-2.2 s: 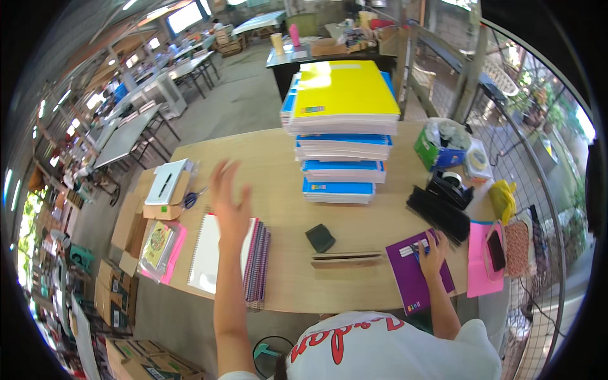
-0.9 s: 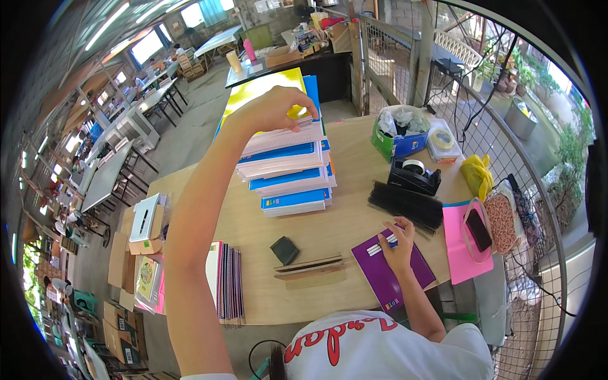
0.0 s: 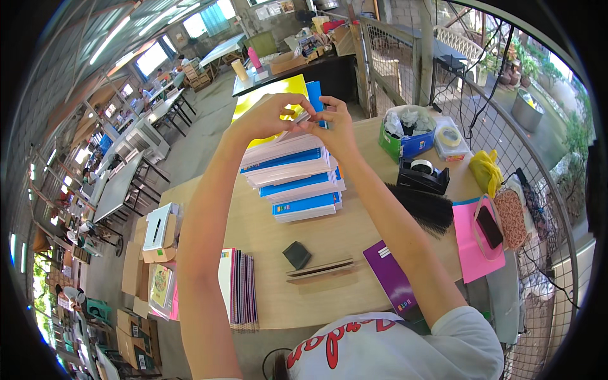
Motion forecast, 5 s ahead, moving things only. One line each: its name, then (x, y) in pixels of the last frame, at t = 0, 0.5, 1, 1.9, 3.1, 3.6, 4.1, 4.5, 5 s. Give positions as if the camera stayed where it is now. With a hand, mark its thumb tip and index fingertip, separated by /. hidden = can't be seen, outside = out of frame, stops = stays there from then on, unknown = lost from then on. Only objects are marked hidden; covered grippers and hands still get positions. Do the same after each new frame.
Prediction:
yellow notebook: (269, 103) (265, 111) (267, 94) (280, 269) (302, 269) (303, 269) (300, 269) stops
black spiral coil: hidden hidden hidden hidden (399, 210) (373, 248) (371, 256) (370, 258) (362, 263)
left hand: (295, 129)/(309, 116) (274, 107)/(286, 82) (263, 74)/(247, 39) (273, 282)/(264, 275) (341, 259)/(343, 254) (348, 261)/(347, 257) (346, 264)/(347, 260) (347, 263)/(346, 259) (349, 270)/(348, 265)
right hand: (300, 129)/(308, 120) (303, 136)/(320, 112) (276, 106)/(280, 87) (319, 256)/(311, 251) (393, 214)/(392, 209) (368, 251)/(361, 245) (367, 260)/(360, 256) (365, 261)/(361, 255) (356, 267)/(352, 261)

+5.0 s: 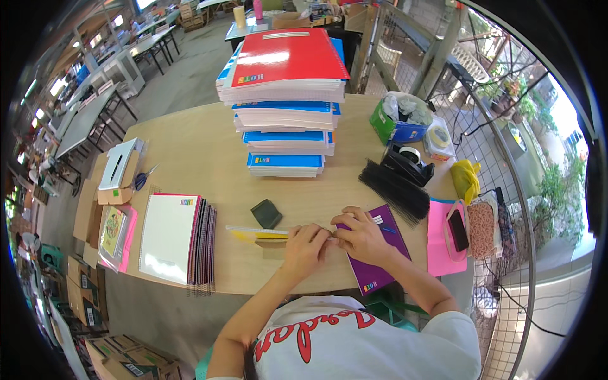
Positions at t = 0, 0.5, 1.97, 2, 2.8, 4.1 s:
yellow notebook: (279, 236) (280, 240) (281, 238) (281, 238) (284, 237) (303, 242)
dark green rubber pad: (266, 214) (269, 216) (340, 224) (339, 223) (321, 213) (303, 216)
black spiral coil: (346, 236) (331, 247) (325, 243) (324, 242) (304, 235) (312, 243)
left hand: (330, 242)/(330, 236) (341, 253)/(340, 245) (320, 247)/(315, 224) (320, 247)/(315, 224) (295, 238)/(282, 233) (287, 241)/(261, 227)
right hand: (338, 239)/(336, 232) (282, 223)/(258, 217) (342, 235)/(331, 226) (339, 232)/(330, 223) (324, 225)/(316, 218) (306, 230)/(302, 215)

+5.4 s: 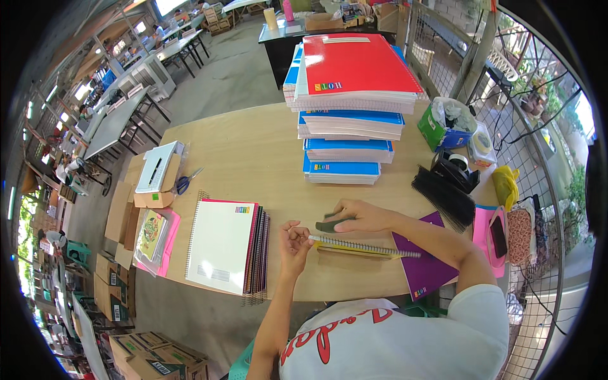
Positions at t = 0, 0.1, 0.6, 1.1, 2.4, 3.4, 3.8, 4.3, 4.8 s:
yellow notebook: (361, 249) (361, 249) (359, 253) (356, 250) (369, 245) (214, 230) (223, 239) (222, 245) (219, 240)
blue-handled pliers: hidden hidden hidden (424, 236) (321, 238) (253, 185) (250, 200) (250, 205) (419, 217)
black spiral coil: (369, 248) (367, 249) (362, 253) (354, 247) (374, 233) (248, 230) (249, 245) (247, 248) hidden
left hand: (315, 239)/(298, 222) (315, 239)/(298, 222) (313, 239)/(298, 225) (317, 243)/(309, 235) (327, 233)/(313, 214) (168, 233)/(163, 217) (190, 241)/(187, 229) (191, 249)/(186, 238) (350, 140)/(362, 98)
right hand: (338, 235)/(329, 223) (338, 233)/(324, 230) (330, 239)/(316, 228) (418, 242)/(428, 226) (331, 235)/(333, 228) (251, 198)/(252, 170) (252, 213)/(253, 195) (247, 219)/(251, 198) (413, 221)/(423, 207)

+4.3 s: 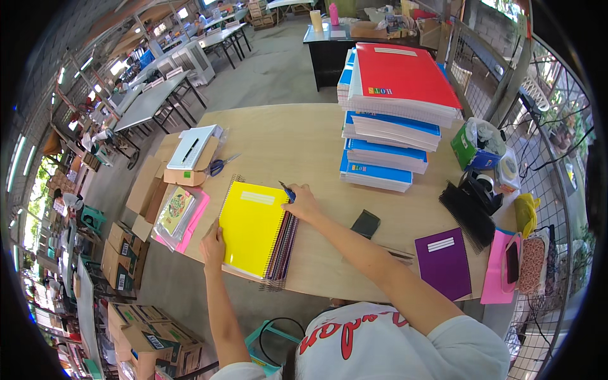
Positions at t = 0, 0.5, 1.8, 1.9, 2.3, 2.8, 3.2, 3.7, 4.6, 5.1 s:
red notebook: (404, 75) (404, 75) (400, 77) (405, 73) (395, 63) (387, 172) (333, 225) (377, 244) (366, 241) (369, 241)
blue-handled pliers: (288, 193) (442, 230) hidden hidden (463, 250) stops
left hand: (220, 227)/(217, 215) (399, 141)/(414, 105) (436, 104)/(446, 100) (437, 97)/(448, 94) (422, 54)/(432, 24) (329, 167)/(325, 149) (310, 224)/(305, 215) (345, 251)/(341, 227) (409, 244)/(415, 237) (414, 241)/(420, 237)
right hand: (282, 206)/(288, 187) (437, 234)/(448, 221) (454, 150)/(464, 135) (455, 117)/(466, 105) (390, 74)/(431, 72) (449, 188)/(447, 175) (377, 232)/(377, 222) (399, 264)/(408, 248) (453, 215)/(455, 213) (464, 211)/(464, 203)

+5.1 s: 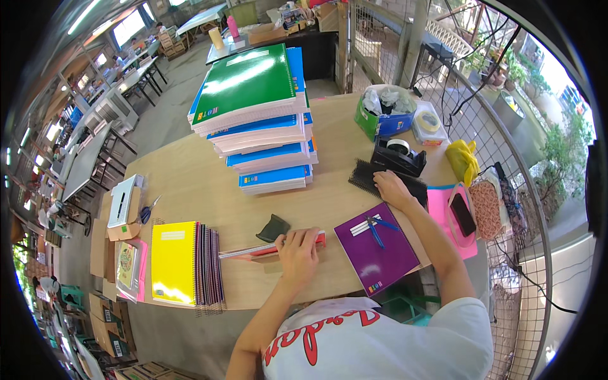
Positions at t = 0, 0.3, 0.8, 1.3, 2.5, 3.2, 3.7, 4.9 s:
dark green rubber pad: (273, 228) (273, 228) (273, 228) (273, 228) (273, 228) (325, 227) (324, 231) (292, 238)
black spiral coil: (382, 185) (366, 205) (341, 235) (340, 240) (325, 250) (320, 254) (319, 253) (299, 251)
left hand: (314, 237)/(317, 231) (311, 239)/(313, 237) (314, 245)/(315, 243) (316, 246)/(318, 243) (322, 256)/(319, 249) (312, 258)/(308, 254) (312, 258)/(304, 242) (284, 251)/(268, 246)
right hand: (378, 184)/(375, 176) (360, 208)/(349, 200) (337, 234)/(331, 231) (336, 245)/(329, 239) (322, 239)/(319, 225) (333, 239)/(317, 234) (327, 245)/(325, 231) (296, 247)/(292, 242)

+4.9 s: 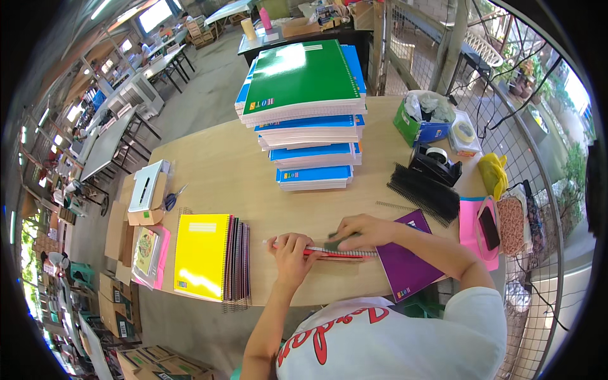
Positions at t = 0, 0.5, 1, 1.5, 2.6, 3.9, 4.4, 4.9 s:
blue-handled pliers: (413, 236) (413, 236) (413, 236) (413, 236) hidden (276, 215) (282, 235) (385, 180)
dark green rubber pad: (339, 240) (324, 231) (326, 236) (309, 232) (279, 235) hidden hidden hidden
black spiral coil: (342, 253) (335, 252) (334, 254) (330, 251) (321, 250) (324, 241) (324, 239) (310, 236)
left hand: (325, 252)/(309, 246) (304, 254)/(283, 243) (306, 250)/(283, 241) (304, 252)/(281, 239) (279, 249)/(256, 230) (284, 243)/(272, 225) (286, 242)/(269, 223) (292, 246)/(305, 229)
right hand: (341, 250)/(334, 243) (326, 245)/(322, 234) (326, 247)/(323, 239) (312, 242)/(313, 236) (283, 242)/(284, 237) (286, 229)/(272, 221) (295, 243)/(292, 235) (373, 188)/(374, 170)

